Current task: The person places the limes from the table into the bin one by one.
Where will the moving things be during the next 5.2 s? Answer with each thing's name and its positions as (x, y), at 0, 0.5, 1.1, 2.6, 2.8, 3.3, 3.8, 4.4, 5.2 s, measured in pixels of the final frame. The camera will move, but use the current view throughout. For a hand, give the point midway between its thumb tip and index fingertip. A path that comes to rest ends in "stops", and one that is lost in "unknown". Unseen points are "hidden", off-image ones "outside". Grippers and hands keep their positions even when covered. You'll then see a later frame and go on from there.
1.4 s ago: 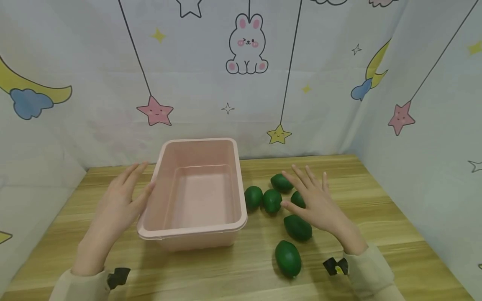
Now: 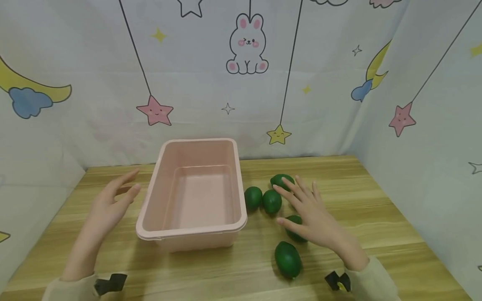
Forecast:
left hand: (137, 177) (139, 180) (143, 182) (148, 187) stops
right hand: (271, 202) (268, 210) (271, 222) (270, 249) (269, 251) (269, 255) (268, 260) (274, 267) unknown

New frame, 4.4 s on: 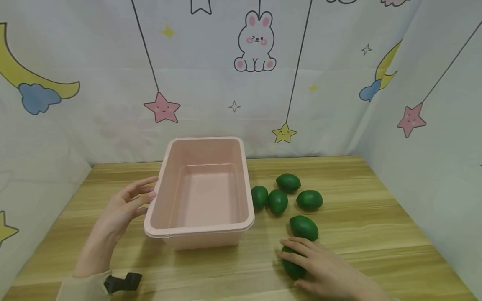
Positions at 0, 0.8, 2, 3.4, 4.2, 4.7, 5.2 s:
green lime: (294, 262) (294, 262) (294, 262) (293, 261) (295, 254) (294, 248) (292, 241)

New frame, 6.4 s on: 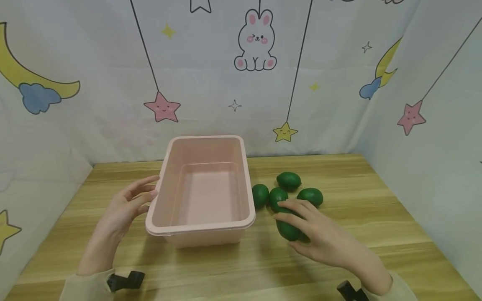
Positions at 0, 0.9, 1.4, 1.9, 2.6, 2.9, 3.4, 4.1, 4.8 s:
green lime: (289, 224) (282, 214) (276, 207) (271, 202) (262, 196) (259, 193) (250, 187) (238, 178) (231, 168)
right hand: (277, 229) (270, 218) (264, 212) (259, 207) (251, 203) (246, 200) (238, 195) (226, 186) (218, 178)

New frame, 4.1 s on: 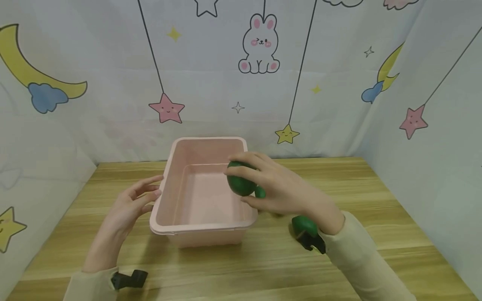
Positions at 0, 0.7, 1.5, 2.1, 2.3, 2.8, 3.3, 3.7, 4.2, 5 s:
green lime: (242, 178) (235, 169) (224, 160) (217, 155) (214, 154) (204, 153) (198, 156) (198, 154) (195, 156) (199, 170)
right hand: (229, 186) (222, 177) (212, 168) (205, 162) (202, 161) (194, 158) (188, 161) (188, 159) (187, 160) (192, 172)

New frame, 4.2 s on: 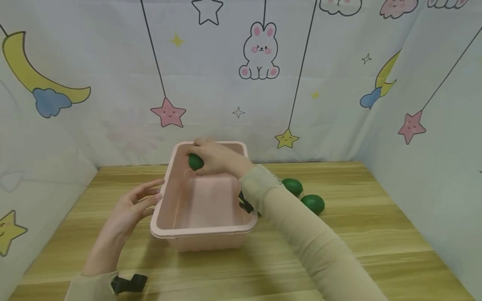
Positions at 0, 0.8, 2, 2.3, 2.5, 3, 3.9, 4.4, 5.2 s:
green lime: (197, 160) (200, 173) (201, 182) (207, 197) stops
right hand: (188, 164) (192, 176) (192, 183) (193, 183) (193, 183) (190, 175) (190, 165) (191, 161) (201, 164)

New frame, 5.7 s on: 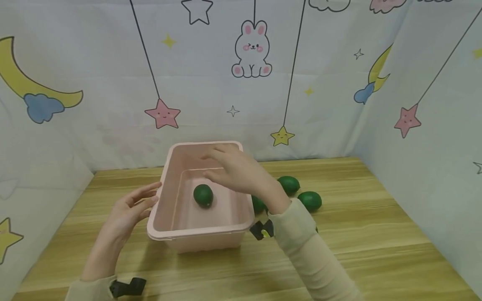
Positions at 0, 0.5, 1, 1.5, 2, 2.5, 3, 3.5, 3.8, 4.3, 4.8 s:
right hand: (199, 166) (204, 172) (213, 177) (221, 182) (228, 188) (238, 192) (246, 195) (259, 200) (262, 202) (270, 205) (279, 213)

